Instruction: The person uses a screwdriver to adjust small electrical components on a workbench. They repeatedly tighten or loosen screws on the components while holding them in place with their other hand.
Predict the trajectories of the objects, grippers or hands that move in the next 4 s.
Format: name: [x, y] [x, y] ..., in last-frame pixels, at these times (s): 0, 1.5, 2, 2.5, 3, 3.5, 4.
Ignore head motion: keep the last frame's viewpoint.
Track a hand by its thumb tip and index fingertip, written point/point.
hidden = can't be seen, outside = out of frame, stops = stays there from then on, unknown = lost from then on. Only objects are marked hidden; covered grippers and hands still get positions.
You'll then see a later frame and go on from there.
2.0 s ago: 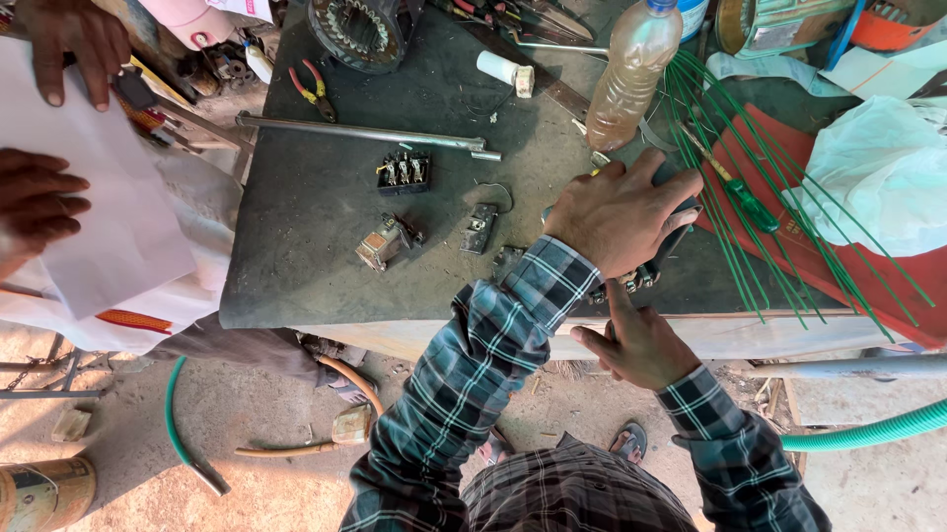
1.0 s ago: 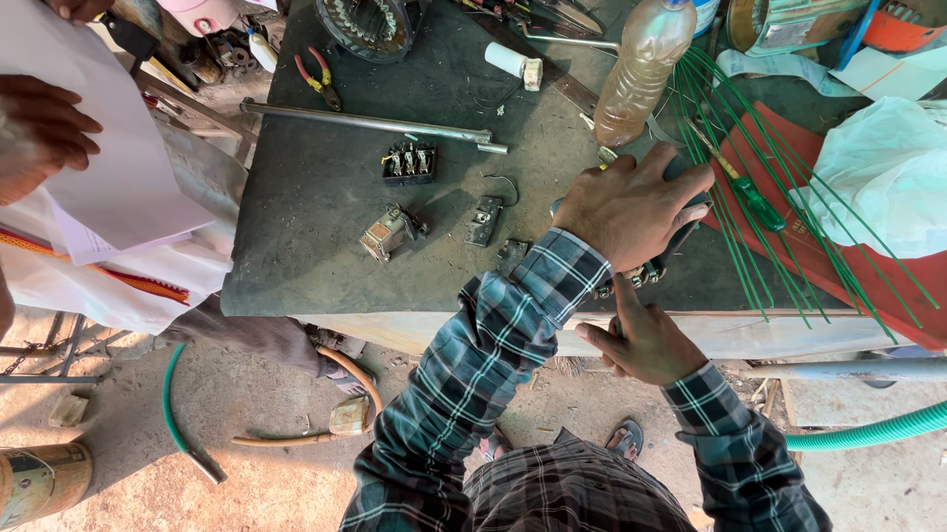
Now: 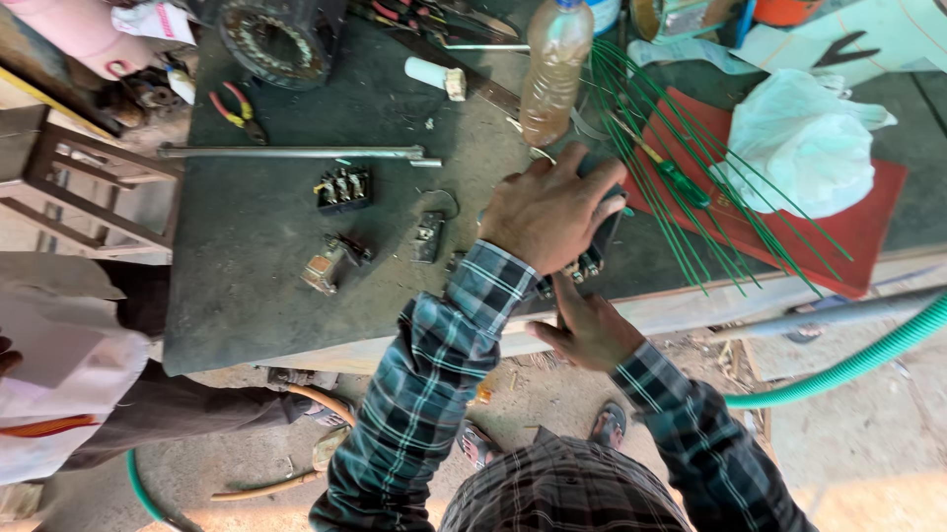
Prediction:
left hand: [620, 204]/[613, 174] [634, 202]/[638, 169] stops

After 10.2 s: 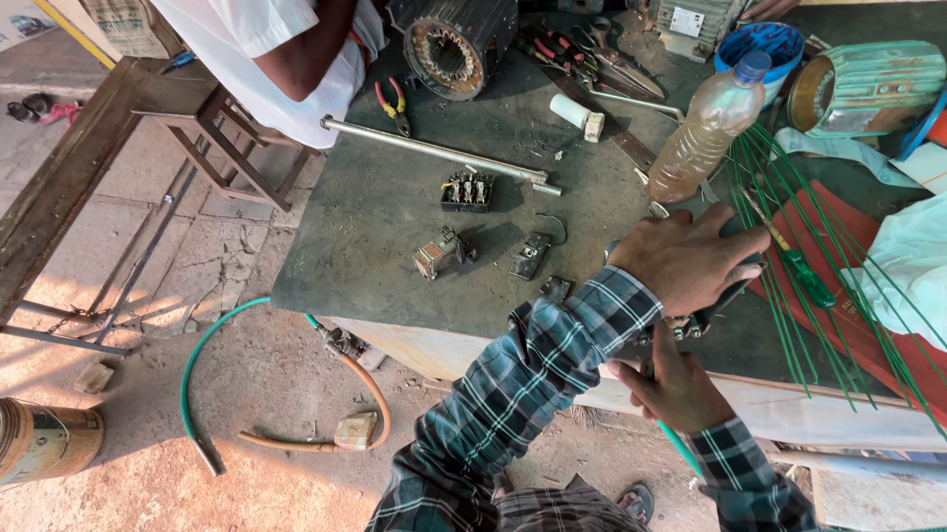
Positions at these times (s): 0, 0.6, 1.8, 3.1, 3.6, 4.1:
black electrical starter with screw terminals: [694, 313] [693, 316] [695, 315] [689, 315] [663, 300] [682, 311]
left hand: [757, 272]/[760, 242] [755, 276]/[761, 242] [755, 281]/[764, 247] [755, 281]/[767, 248] [748, 268]/[759, 233] [706, 262]/[724, 220]
right hand: [611, 365]/[646, 297] [611, 364]/[650, 294] [608, 370]/[653, 299] [604, 368]/[643, 310] [601, 350]/[616, 315] [611, 341]/[630, 315]

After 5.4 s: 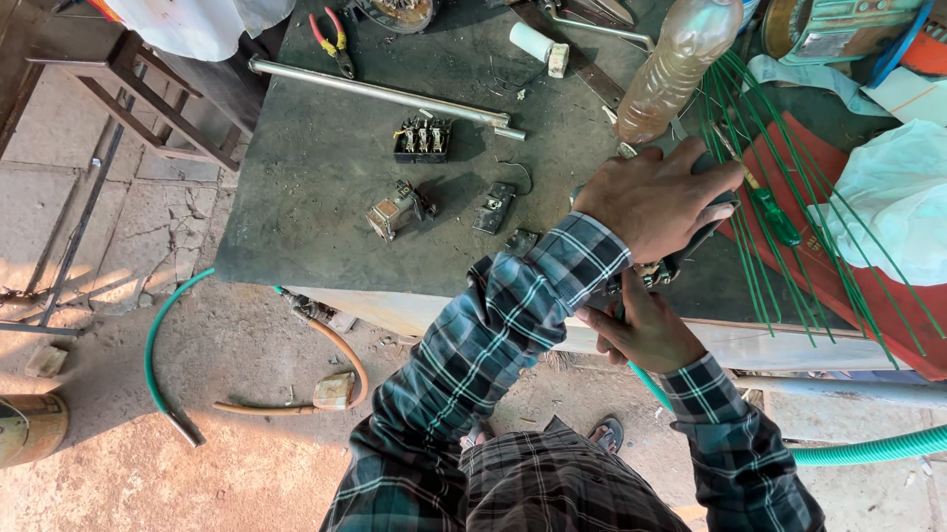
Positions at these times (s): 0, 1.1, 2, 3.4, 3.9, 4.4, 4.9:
thin dark metal screwdriver tool: hidden hidden hidden hidden [642, 336] [655, 334] [660, 352]
right hand: [585, 324]/[609, 255] [583, 328]/[610, 268] [585, 328]/[612, 294] [584, 332]/[608, 259] [614, 330]/[628, 279] [639, 326]/[639, 292] [657, 322]/[643, 315]

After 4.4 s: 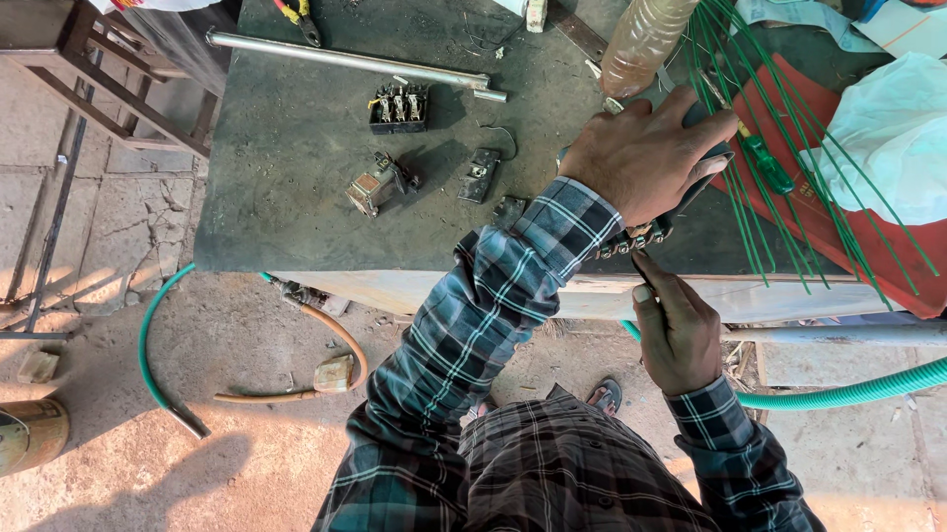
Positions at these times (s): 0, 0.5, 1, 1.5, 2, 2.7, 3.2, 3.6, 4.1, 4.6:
thin dark metal screwdriver tool: [656, 296] [661, 313] [651, 287] [631, 274] [614, 285] [620, 313] [651, 293] [682, 261] [674, 288] [657, 271]
black electrical starter with screw terminals: [651, 219] [653, 221] [651, 223] [652, 222] [650, 220] [652, 227] [656, 218] [657, 224] [642, 232] [627, 224]
left hand: [720, 162]/[727, 122] [721, 164]/[729, 122] [720, 164]/[726, 124] [720, 165]/[726, 122] [718, 164]/[724, 122] [721, 163]/[728, 118] [723, 169]/[727, 125] [727, 168]/[722, 135] [729, 186]/[732, 133] [733, 186]/[709, 144]
right hand: [639, 288]/[638, 253] [657, 283]/[642, 277] [643, 289]/[639, 261] [614, 263]/[622, 231] [602, 278]/[605, 243] [581, 308]/[604, 242] [646, 309]/[654, 264] [671, 274]/[678, 233] [635, 287]/[656, 222] [623, 295]/[647, 223]

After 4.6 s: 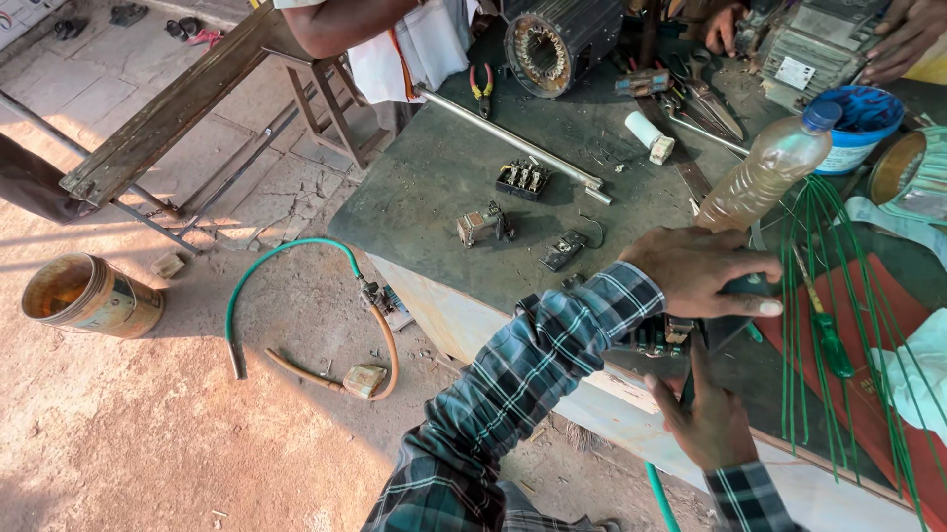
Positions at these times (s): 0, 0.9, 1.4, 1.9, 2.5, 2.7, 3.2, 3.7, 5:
thin dark metal screwdriver tool: [690, 381] [693, 416] [688, 390] [694, 374] [688, 376] [690, 372] [685, 379] stops
black electrical starter with screw terminals: [673, 322] [674, 343] [669, 332] [684, 326] [675, 332] stops
left hand: [775, 320]/[768, 284] [773, 325]/[779, 280] [769, 322]/[774, 278] [775, 311]/[780, 269] [767, 312]/[767, 271] [769, 318]/[776, 274] stops
right hand: [651, 390]/[695, 336] [651, 406]/[701, 353] [650, 393]/[695, 340] [660, 363]/[705, 319] [646, 365]/[683, 323] [647, 364]/[675, 334] [640, 367]/[700, 324] [642, 369]/[691, 330] [639, 361]/[700, 322]

